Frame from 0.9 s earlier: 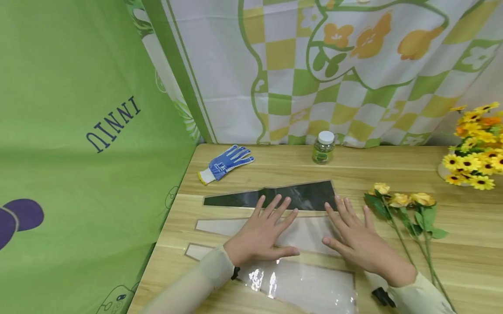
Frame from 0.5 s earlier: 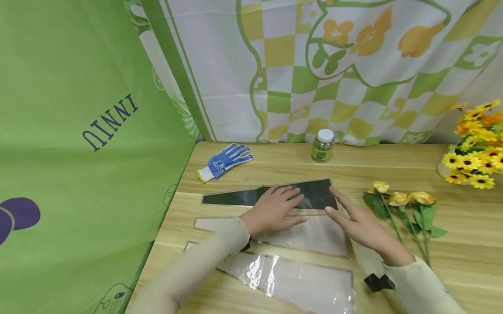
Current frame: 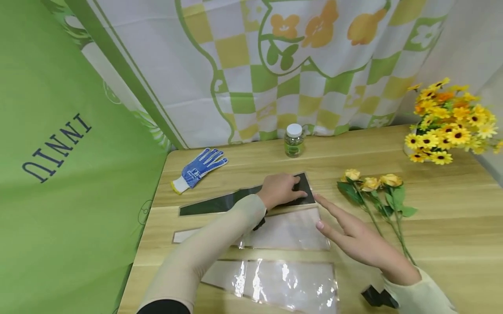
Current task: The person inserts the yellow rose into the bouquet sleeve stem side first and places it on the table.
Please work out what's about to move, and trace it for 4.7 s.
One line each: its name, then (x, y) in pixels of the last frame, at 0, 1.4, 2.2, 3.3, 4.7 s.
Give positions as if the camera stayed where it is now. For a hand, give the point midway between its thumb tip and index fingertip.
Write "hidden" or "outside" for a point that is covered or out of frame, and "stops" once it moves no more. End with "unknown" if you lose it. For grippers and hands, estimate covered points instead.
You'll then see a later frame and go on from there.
black bouquet sleeve: (251, 197) (246, 194) (239, 197) stops
left hand: (306, 188) (296, 180) (283, 180) stops
right hand: (320, 207) (311, 176) (297, 176) (288, 182) (296, 182)

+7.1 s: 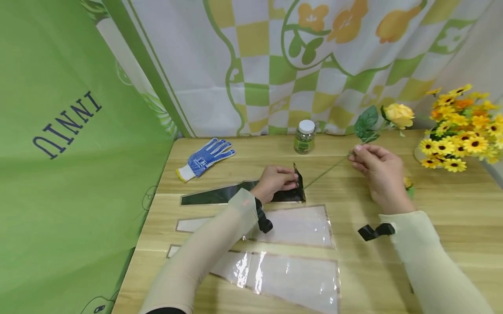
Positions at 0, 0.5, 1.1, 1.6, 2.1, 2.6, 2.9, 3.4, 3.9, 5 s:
yellow rose with stem: (358, 149) (349, 145) (340, 157) (340, 159) (333, 161) (331, 163) (329, 162) (335, 164) (335, 162) (320, 166)
right hand: (358, 149) (347, 146) (339, 157) (336, 162) (331, 163) (330, 164) (332, 163) (343, 157) (344, 158) (328, 166)

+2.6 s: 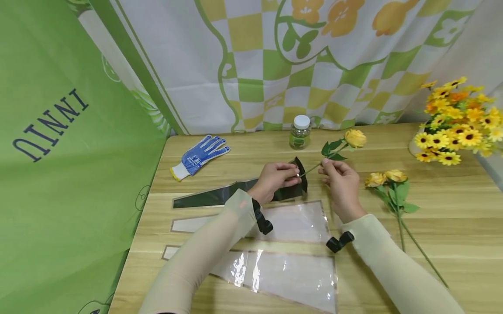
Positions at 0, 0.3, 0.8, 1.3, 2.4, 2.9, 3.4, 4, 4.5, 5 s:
yellow rose with stem: (327, 159) (325, 158) (331, 160) (331, 159) (316, 162) (318, 165) (313, 168) stops
right hand: (326, 160) (328, 160) (339, 153) (340, 154) (324, 162) (327, 163) (321, 167) (321, 166) (327, 163) (338, 157)

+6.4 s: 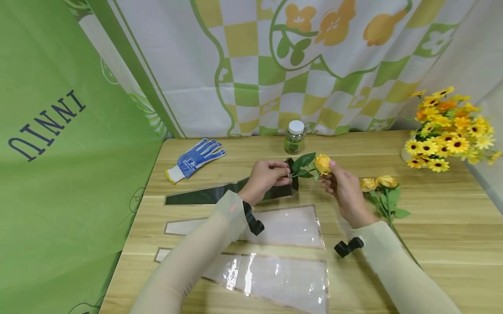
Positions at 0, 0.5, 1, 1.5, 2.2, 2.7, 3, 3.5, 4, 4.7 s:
yellow rose with stem: (301, 171) (298, 171) (295, 173) (295, 174) (291, 177) (287, 180) (285, 180) (282, 182) (279, 183) (263, 186)
left hand: (292, 168) (292, 168) (291, 168) (293, 168) (295, 169) (293, 168) (293, 168) (293, 168) (292, 167) (276, 162)
right hand: (328, 168) (323, 169) (322, 167) (310, 170) (304, 174) (299, 175) (301, 172) (301, 171) (300, 172) (296, 177)

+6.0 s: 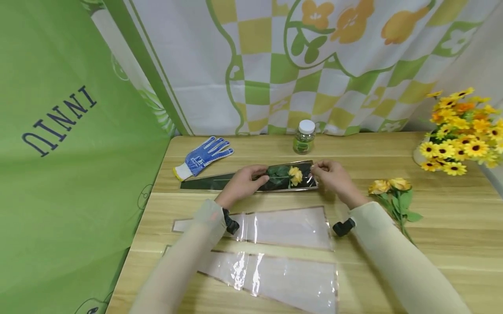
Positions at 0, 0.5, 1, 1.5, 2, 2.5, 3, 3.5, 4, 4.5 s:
black bouquet sleeve: (255, 177) (267, 176) stops
translucent white bouquet sleeve: (267, 228) (267, 228) (267, 228) (267, 228) (261, 232) (254, 228) (250, 231) (245, 227) stops
yellow rose with stem: (273, 177) (284, 177) stops
left hand: (271, 172) (281, 178) (286, 188) (306, 242) (303, 243) (306, 229) (307, 210) (305, 209) (301, 209) (302, 213)
right hand: (314, 169) (328, 168) (336, 174) (338, 220) (324, 218) (325, 214) (313, 216) (306, 218) stops

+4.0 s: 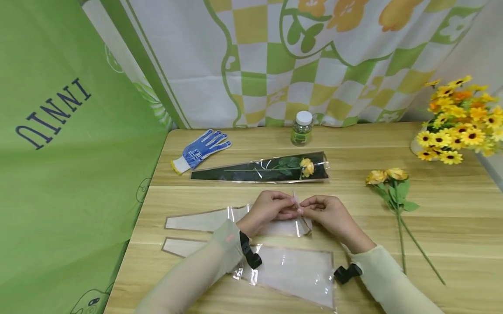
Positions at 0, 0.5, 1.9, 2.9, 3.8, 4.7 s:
yellow rose with stem: (397, 206) (397, 206) (397, 206) hidden (374, 183) (351, 190)
left hand: (298, 201) (299, 205) (305, 207) stops
right hand: (302, 209) (306, 208) (406, 204) unknown

